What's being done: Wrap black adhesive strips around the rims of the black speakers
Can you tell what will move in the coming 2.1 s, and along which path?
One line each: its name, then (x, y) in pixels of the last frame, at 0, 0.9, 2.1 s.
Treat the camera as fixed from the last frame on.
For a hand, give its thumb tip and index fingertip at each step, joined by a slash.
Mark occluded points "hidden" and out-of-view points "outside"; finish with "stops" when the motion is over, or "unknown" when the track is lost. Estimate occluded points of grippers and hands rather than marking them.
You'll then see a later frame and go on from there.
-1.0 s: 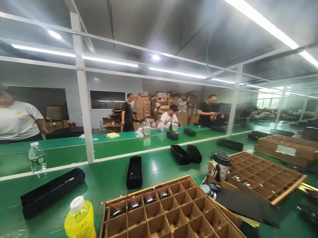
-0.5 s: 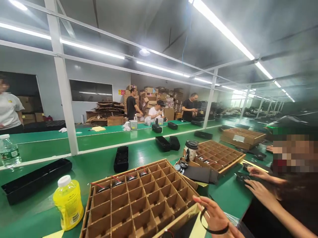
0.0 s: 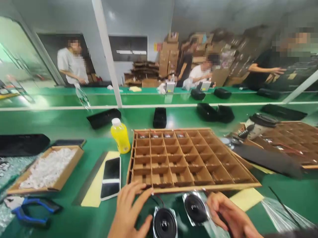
black speaker with square metal frame: (195, 207) (195, 207) (209, 234)
black adhesive strip: (224, 221) (245, 235) hidden
left hand: (145, 210)/(152, 194) (192, 218)/(202, 202) (205, 218)/(207, 222)
right hand: (243, 225)/(216, 217) (241, 216)/(237, 231) (243, 219)/(232, 227)

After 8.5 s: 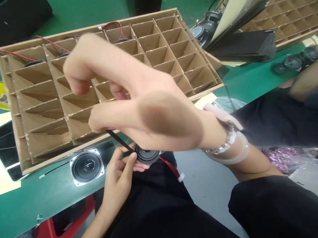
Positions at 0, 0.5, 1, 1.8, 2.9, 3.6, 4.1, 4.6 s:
black speaker with square metal frame: (147, 152) hidden hidden (148, 155) hidden hidden (144, 159) (144, 157)
black adhesive strip: (120, 140) (126, 152) (129, 160) (129, 151) hidden hidden (129, 160) (129, 155)
left hand: (139, 153)/(135, 148) (140, 165)/(142, 165) (144, 165)/(146, 178) (140, 163)/(137, 162) unknown

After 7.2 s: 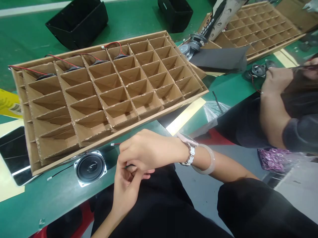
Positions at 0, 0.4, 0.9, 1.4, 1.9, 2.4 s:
black speaker with square metal frame: (132, 169) hidden hidden hidden (150, 153) (151, 142)
black adhesive strip: (130, 167) (134, 161) hidden hidden hidden hidden
left hand: (145, 162)/(135, 158) (147, 160)/(139, 157) (146, 161)/(145, 158) (143, 157)/(144, 158) (142, 153)/(144, 141) (145, 142)/(141, 133)
right hand: (132, 159)/(132, 167) (138, 152)/(135, 161) (138, 155)/(133, 162) (141, 156)/(140, 160) (160, 137)/(158, 141) (179, 126)/(178, 126)

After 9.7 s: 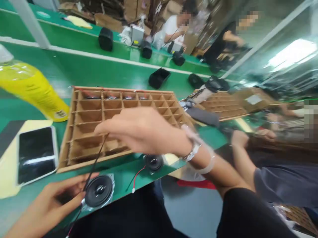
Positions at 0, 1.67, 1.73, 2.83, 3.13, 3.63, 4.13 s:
black speaker with square metal frame: hidden (103, 194) (103, 190) (104, 191) (104, 191) (104, 194) (103, 204)
black adhesive strip: (95, 163) hidden (61, 193) (61, 189) (66, 184) (63, 189) hidden

